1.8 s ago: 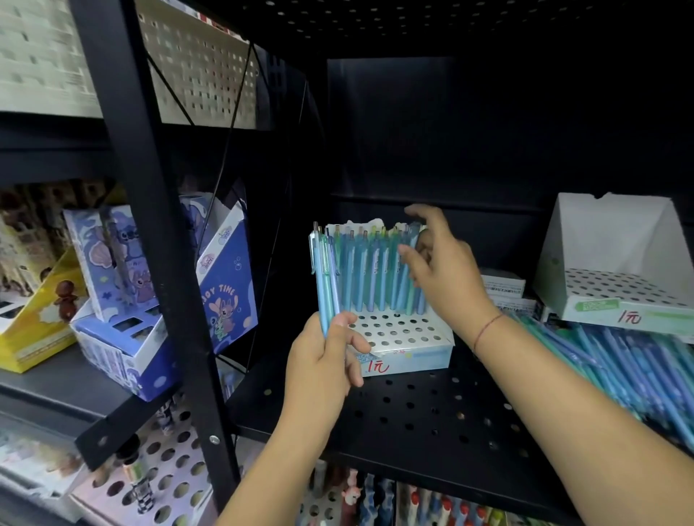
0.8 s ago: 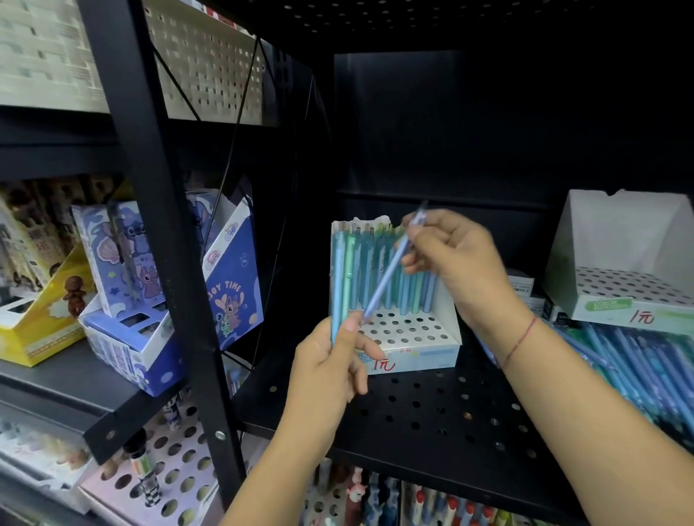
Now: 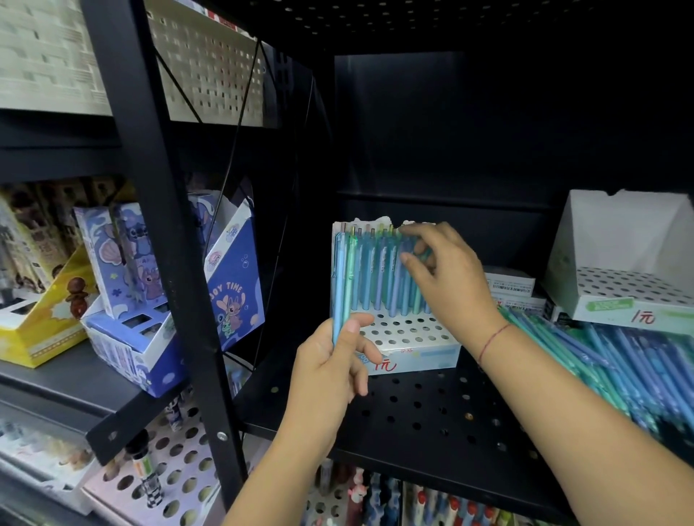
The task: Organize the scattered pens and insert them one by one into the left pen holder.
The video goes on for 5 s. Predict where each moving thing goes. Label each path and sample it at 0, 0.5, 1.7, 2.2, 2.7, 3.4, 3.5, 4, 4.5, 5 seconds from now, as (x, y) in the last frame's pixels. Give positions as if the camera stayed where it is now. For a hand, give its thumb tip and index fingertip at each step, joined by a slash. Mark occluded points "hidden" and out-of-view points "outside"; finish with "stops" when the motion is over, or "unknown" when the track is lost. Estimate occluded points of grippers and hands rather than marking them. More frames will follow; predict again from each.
mint green pen: (349, 277) (369, 284) (385, 274) hidden hidden hidden hidden (384, 275) stops
light blue pen: (339, 281) (358, 287) (331, 281) (383, 277) (387, 272) (370, 276) stops
left hand: (351, 318)/(375, 316) (367, 322)/(386, 314) (348, 315)/(368, 337) (373, 325)/(382, 325) (357, 328)/(333, 295) (353, 330)/(333, 292) (353, 330)/(331, 293) stops
right hand: (404, 249)/(399, 224) (367, 266)/(360, 257) (389, 253)/(390, 220) (389, 241)/(382, 222) (393, 245)/(399, 204) (378, 253)/(371, 221) (376, 254)/(371, 220) (508, 324)/(553, 324) (490, 346)/(527, 319) (511, 318)/(534, 311)

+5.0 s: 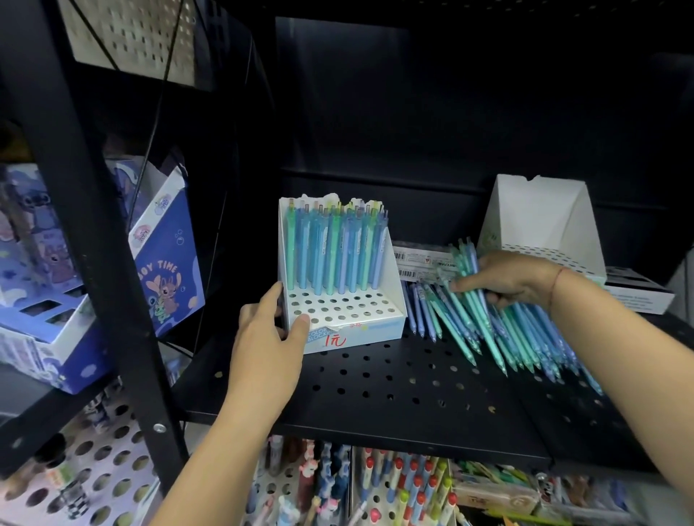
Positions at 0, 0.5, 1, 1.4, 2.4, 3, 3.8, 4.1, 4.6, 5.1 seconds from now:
periwinkle pen: (480, 289) (485, 221) (445, 283) (388, 254) (313, 249) hidden hidden hidden hidden hidden
mint green pen: hidden (479, 216) (437, 279) (368, 257) (273, 258) (286, 254) (330, 225) (304, 250) (294, 255) (292, 254)
mint green pen: hidden (469, 213) (421, 283) (358, 262) (264, 262) (276, 262) (249, 262) (251, 264) (266, 263) (319, 238)
mint green pen: hidden (453, 267) (410, 285) (351, 265) (253, 265) (261, 267) (239, 265) (241, 266) (251, 267) (249, 267)
left hand: (302, 309)/(276, 274) (302, 309)/(278, 273) (307, 299)/(283, 260) (371, 298)/(378, 313) (267, 290)/(291, 287) (274, 292)/(297, 288) (255, 288)/(279, 281) (259, 289)/(283, 283) (265, 288)/(287, 302) (262, 290)/(289, 296)
right hand: (449, 291)/(467, 284) (439, 223)/(450, 239) (397, 280)/(418, 307) (336, 272)/(357, 291) (308, 224)/(310, 177) (298, 218)/(289, 208) (353, 187)/(349, 185) (306, 221)/(312, 193) (300, 225)/(297, 193) (334, 195)/(339, 173)

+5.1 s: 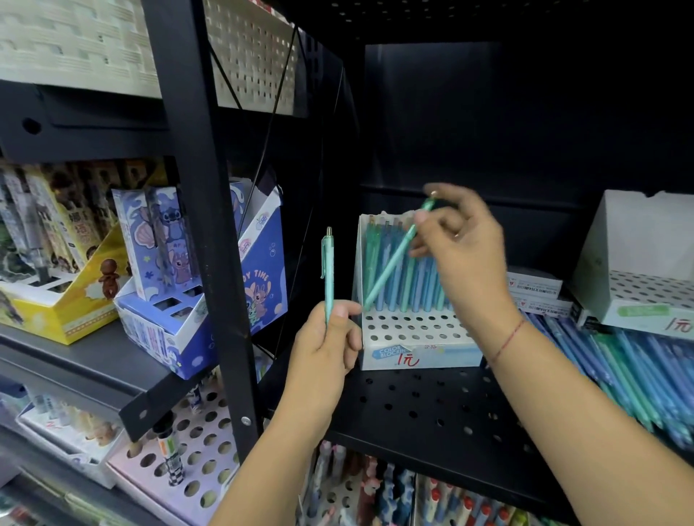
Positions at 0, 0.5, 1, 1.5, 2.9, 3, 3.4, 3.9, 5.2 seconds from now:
mint green pen: (397, 255) (390, 268) (376, 278) hidden (372, 277) stops
mint green pen: (329, 280) (327, 282) (331, 282) (362, 292) (388, 276) stops
left hand: (341, 304)/(365, 311) (340, 305)/(362, 316) (343, 305)/(364, 319) (367, 316)/(384, 334) (381, 331)/(354, 287) stops
right hand: (416, 214)/(422, 192) (400, 230)/(406, 199) (377, 254)/(375, 229) (364, 262)/(354, 252) (499, 227)/(498, 235) (517, 279)/(534, 292) (507, 342)/(558, 347) (510, 345)/(543, 336) (503, 303)/(508, 311)

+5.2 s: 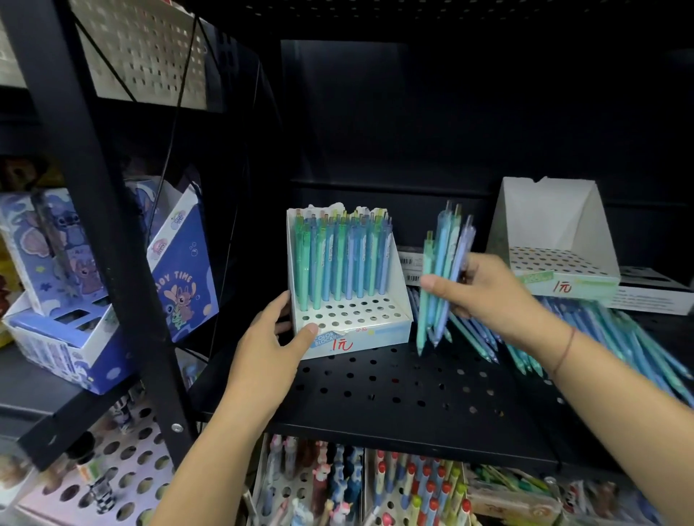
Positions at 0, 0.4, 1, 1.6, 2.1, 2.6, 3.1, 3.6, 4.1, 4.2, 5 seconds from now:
periwinkle pen: (454, 277) (444, 303) (365, 271) (342, 260) (338, 262) (334, 264) stops
mint green pen: (448, 260) (439, 284) (343, 244) (300, 254) (315, 256) (332, 264) (353, 265) (344, 266) stops
light blue pen: (439, 260) (428, 292) (331, 254) (288, 263) (300, 265) (315, 269) (302, 265) (307, 265) (345, 259) (374, 241) (354, 266)
mint green pen: (425, 293) (418, 297) (324, 255) (280, 265) (285, 267) (300, 273) (287, 269) (293, 271) (305, 273) (294, 273) (301, 274)
left hand: (312, 321)/(290, 282) (307, 309)/(289, 271) (338, 290)/(349, 316) (297, 295)/(316, 309) (299, 298)/(323, 303) (308, 300)/(332, 306) (299, 300)/(325, 302) (305, 300)/(330, 304) (313, 303)/(341, 312) stops
right hand: (419, 281)/(425, 288) (412, 297)/(421, 307) (351, 241)/(351, 222) (337, 227)/(335, 201) (331, 245)/(326, 215) (332, 242)/(324, 233) (353, 236)/(363, 200) (344, 244)/(341, 218) (357, 224)/(354, 208) (389, 206)/(390, 193) (352, 244)/(351, 219)

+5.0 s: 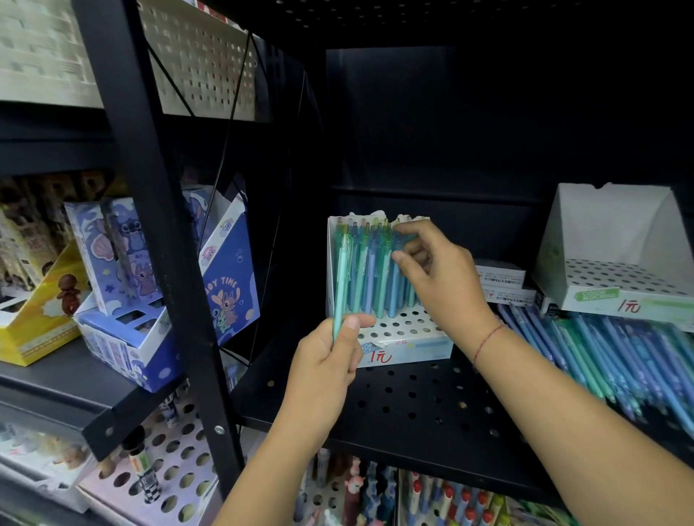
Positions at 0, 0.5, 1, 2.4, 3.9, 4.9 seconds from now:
mint green pen: (342, 283) (363, 294) (415, 271) (408, 275) (408, 275) hidden
mint green pen: hidden hidden hidden hidden (540, 315) (404, 293)
blue pen: hidden hidden hidden hidden (532, 300) (397, 273)
periwinkle pen: hidden hidden hidden hidden (518, 278) (379, 276)
left hand: (349, 313)/(378, 320) (369, 321)/(388, 325) (354, 325)/(327, 287) (352, 326)/(328, 288) (353, 327)/(328, 289) (393, 306)/(411, 328)
right hand: (393, 253)/(392, 228) (367, 264)/(358, 252) (417, 238)/(417, 214) (462, 333)/(488, 322) (504, 281)/(508, 275) (388, 267)/(382, 268)

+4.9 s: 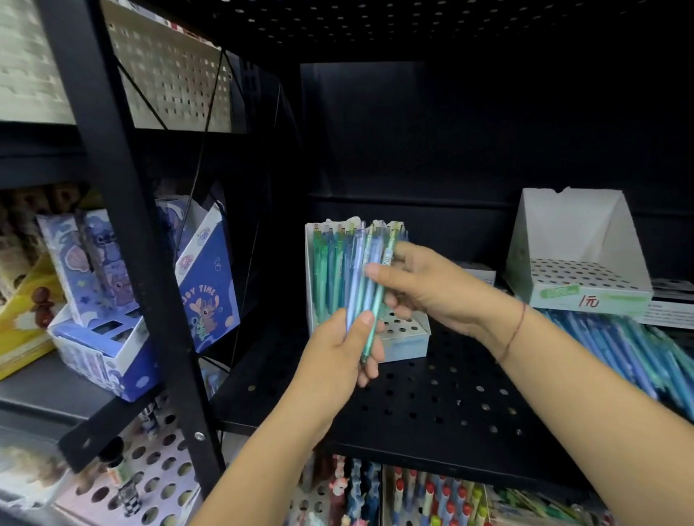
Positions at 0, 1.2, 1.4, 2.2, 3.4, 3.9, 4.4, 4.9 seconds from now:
mint green pen: (378, 295) (395, 278) (394, 278) (394, 278) (394, 278) (394, 278) (394, 278) hidden
blue pen: (371, 277) (350, 283) (354, 284) (412, 273) (405, 278) (405, 278) (405, 278) hidden
mint green pen: (362, 277) (341, 282) (344, 282) (336, 282) (395, 270) (421, 273) (413, 282) (410, 289)
periwinkle pen: (354, 280) (329, 288) (333, 289) (324, 290) (332, 292) (334, 292) (335, 293) (373, 278)
left hand: (367, 307)/(385, 328) (336, 318)/(359, 327) (339, 318)/(363, 327) (333, 317)/(356, 322) (340, 320)/(365, 326) (341, 319)/(366, 326) (342, 320)/(368, 326) (352, 325)/(359, 319)
right hand: (362, 270)/(357, 272) (397, 246)/(392, 232) (390, 240)/(388, 225) (413, 236)/(410, 225) (422, 222)/(414, 217) (427, 225)/(423, 217) (413, 239)/(413, 239) (395, 237)/(385, 233)

